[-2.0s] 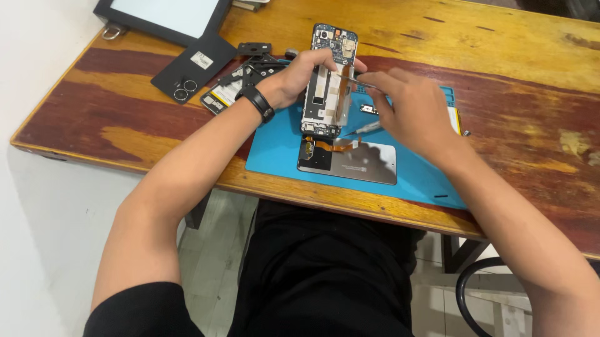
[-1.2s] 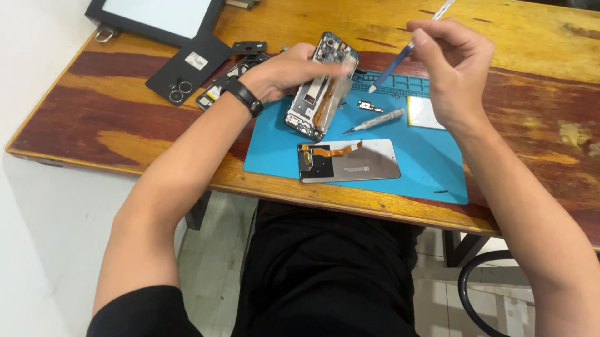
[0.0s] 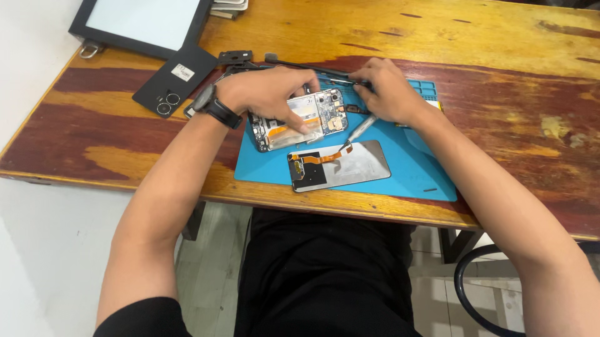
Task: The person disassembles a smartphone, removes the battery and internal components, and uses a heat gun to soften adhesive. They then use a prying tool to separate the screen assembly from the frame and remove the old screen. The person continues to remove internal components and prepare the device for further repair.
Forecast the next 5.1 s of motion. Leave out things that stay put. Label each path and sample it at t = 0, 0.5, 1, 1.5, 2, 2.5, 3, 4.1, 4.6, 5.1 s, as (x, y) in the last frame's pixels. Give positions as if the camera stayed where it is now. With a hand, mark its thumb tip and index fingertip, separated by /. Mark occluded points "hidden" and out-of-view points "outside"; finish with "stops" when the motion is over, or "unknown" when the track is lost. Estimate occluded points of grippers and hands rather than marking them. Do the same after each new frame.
opened smartphone chassis: (300, 120) (300, 118) (302, 117) (304, 102) (321, 111) (320, 115) (318, 118) stops
blue-handled craft knife: (349, 81) (343, 69) (375, 80) (393, 69) (402, 67) (365, 105) (352, 106) (336, 111) (327, 115) (318, 118)
left hand: (303, 133)/(313, 90) (301, 132)/(318, 89) (295, 134)/(294, 105) (298, 108)/(299, 83) (316, 119)/(312, 95) (314, 132)/(300, 113) (312, 135)/(299, 117) (314, 135)/(311, 115) (314, 136)/(303, 116) (314, 136)/(308, 118)
right hand: (357, 88)/(351, 77) (368, 68)/(369, 63) (383, 74)/(384, 74) (412, 52)/(414, 51) (398, 35)/(394, 53) (350, 108)/(362, 103) (347, 120)/(339, 109) (346, 124)/(322, 115) stops

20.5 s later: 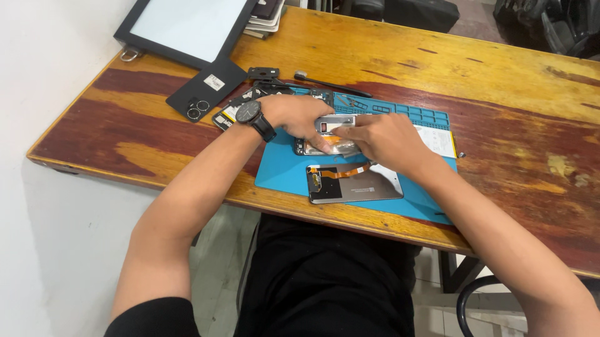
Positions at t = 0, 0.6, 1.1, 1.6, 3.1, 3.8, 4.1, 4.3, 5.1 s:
blue-handled craft knife: hidden hidden hidden hidden hidden (330, 127) (332, 131) (374, 127) (376, 134)
left hand: (327, 157)/(326, 127) (314, 157)/(323, 132) stops
right hand: (353, 139)/(336, 132) (347, 141)/(326, 130) (344, 143)/(323, 132) (339, 142)/(321, 128) (327, 137)/(343, 138) (328, 134)/(342, 136) (331, 137)/(343, 137) (363, 136)/(374, 130) (375, 140)/(399, 142)

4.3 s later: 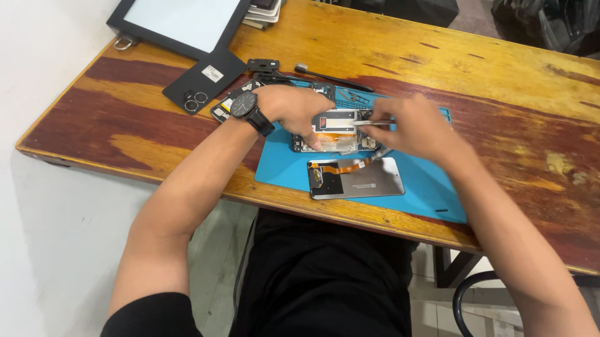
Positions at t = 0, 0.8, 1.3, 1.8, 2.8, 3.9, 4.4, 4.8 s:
blue-handled craft knife: (377, 123) (377, 131) (390, 127) (389, 131) (388, 130) (385, 133) (393, 126) (393, 126)
right hand: (365, 131)/(377, 126) (377, 137)/(400, 138) (370, 133)/(400, 137) (364, 132)/(392, 136) (365, 133)/(394, 137) (361, 136)/(396, 141) stops

